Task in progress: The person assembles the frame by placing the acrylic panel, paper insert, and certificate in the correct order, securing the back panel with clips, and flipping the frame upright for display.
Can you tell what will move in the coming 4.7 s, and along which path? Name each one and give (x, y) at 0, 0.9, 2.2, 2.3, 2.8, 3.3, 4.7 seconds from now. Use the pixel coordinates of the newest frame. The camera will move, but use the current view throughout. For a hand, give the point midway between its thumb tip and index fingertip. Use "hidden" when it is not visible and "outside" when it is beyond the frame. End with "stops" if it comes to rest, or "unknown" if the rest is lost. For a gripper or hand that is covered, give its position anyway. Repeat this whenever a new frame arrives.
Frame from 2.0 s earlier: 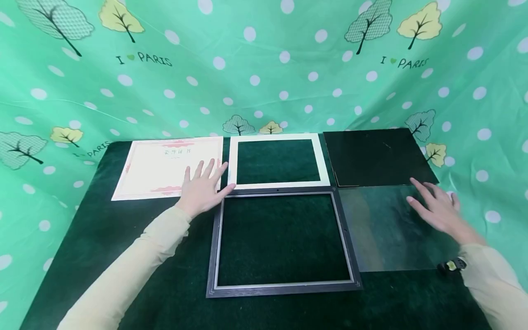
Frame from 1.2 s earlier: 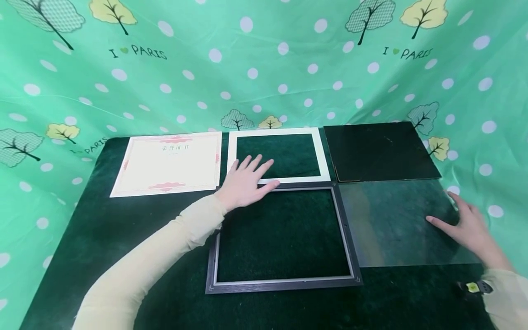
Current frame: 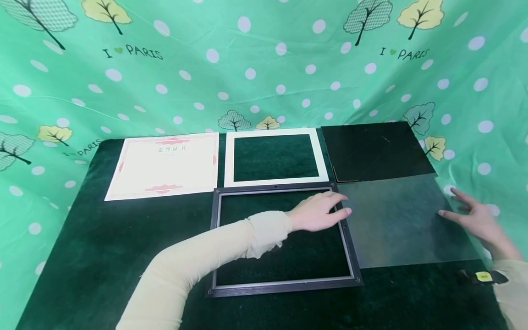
clear acrylic panel: (404, 218) (421, 219) (419, 211) (420, 210) (403, 207) (379, 204) (309, 219)
left hand: (348, 206) (358, 210) (355, 202) (356, 200) (343, 193) (318, 189) (243, 210)
right hand: (448, 196) (491, 197) (488, 199) (489, 199) (463, 201) (435, 200) (371, 209)

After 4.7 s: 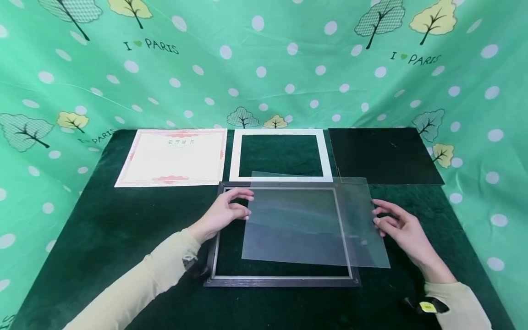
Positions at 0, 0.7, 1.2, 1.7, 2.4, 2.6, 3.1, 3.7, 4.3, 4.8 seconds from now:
clear acrylic panel: (312, 217) (289, 228) (283, 227) (281, 232) stops
left hand: (248, 204) (225, 210) (217, 215) (216, 221) (218, 223) (219, 224) (220, 226) (220, 226) (221, 216) (224, 190)
right hand: (375, 210) (350, 212) (343, 214) (340, 220) (340, 221) (340, 221) (339, 223) (337, 223) (340, 219) (346, 220)

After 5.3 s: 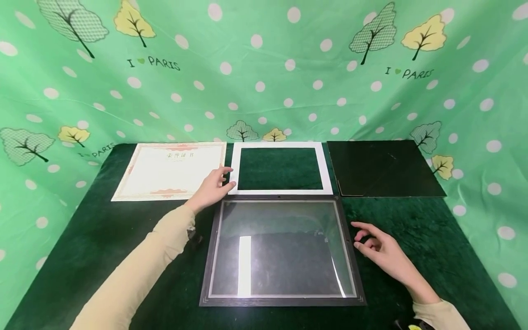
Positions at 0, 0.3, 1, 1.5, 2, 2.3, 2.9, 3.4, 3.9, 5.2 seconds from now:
white paper mat insert: (279, 168) (279, 168) (280, 168) (280, 167) (280, 167) (280, 167) (283, 164) (286, 160) (286, 171) (286, 215)
left hand: (229, 177) (234, 170) (235, 169) (235, 171) (234, 170) (234, 168) (232, 163) (231, 159) (229, 170) (223, 210)
right hand: (352, 235) (352, 236) (350, 216) (333, 180) (323, 161) (323, 160) (327, 158) (335, 154) (337, 168) (342, 204)

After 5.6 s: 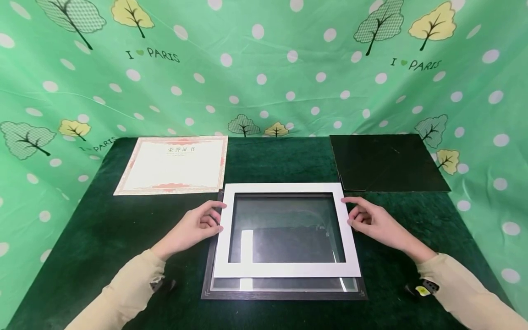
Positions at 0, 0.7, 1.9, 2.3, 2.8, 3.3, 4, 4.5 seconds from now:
white paper mat insert: (285, 226) (283, 236) stops
left hand: (220, 220) (219, 228) (218, 228) (215, 225) (211, 223) (201, 211) (158, 180) (121, 171)
right hand: (344, 212) (341, 221) (339, 222) (338, 222) (339, 229) (336, 219) (318, 207) (313, 207)

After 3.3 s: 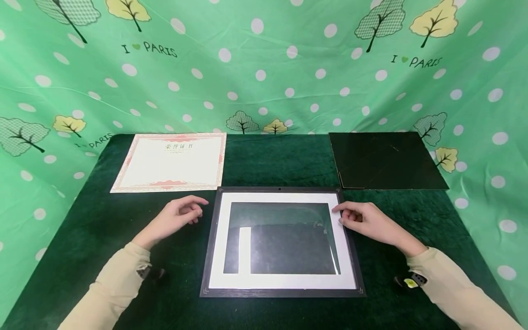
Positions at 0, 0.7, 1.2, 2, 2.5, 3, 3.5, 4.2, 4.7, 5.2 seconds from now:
red-bordered certificate: (172, 161) (172, 161) (172, 161) (174, 164) (176, 166) (177, 167) (178, 167) (178, 166) (180, 166) (184, 166)
left hand: (200, 209) (156, 178) (118, 169) (120, 172) (119, 173) (120, 173) (120, 173) (118, 173) (121, 173) (126, 170)
right hand: (336, 218) (317, 205) (312, 205) (280, 186) (248, 171) (232, 163) (229, 158) (223, 159) (226, 160) (231, 155)

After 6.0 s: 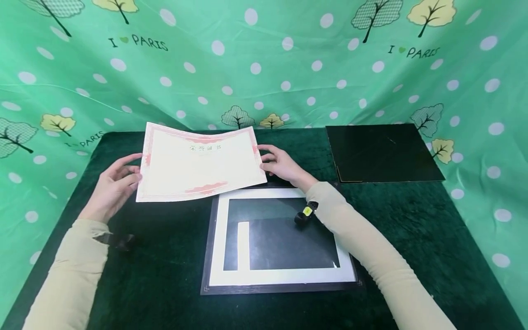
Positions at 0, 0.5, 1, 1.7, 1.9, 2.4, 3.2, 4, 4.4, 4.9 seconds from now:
red-bordered certificate: (202, 165) (220, 166) (234, 166) (259, 167) (261, 167) (267, 166) (267, 155) (281, 118) (289, 114) (292, 122)
left hand: (136, 163) (159, 157) (184, 153) (218, 158) (222, 159) (236, 162) (230, 165) (230, 153) (243, 147) (232, 141)
right hand: (255, 154) (274, 158) (258, 161) (223, 154) (226, 153) (238, 153) (269, 143) (309, 105) (326, 96) (351, 108)

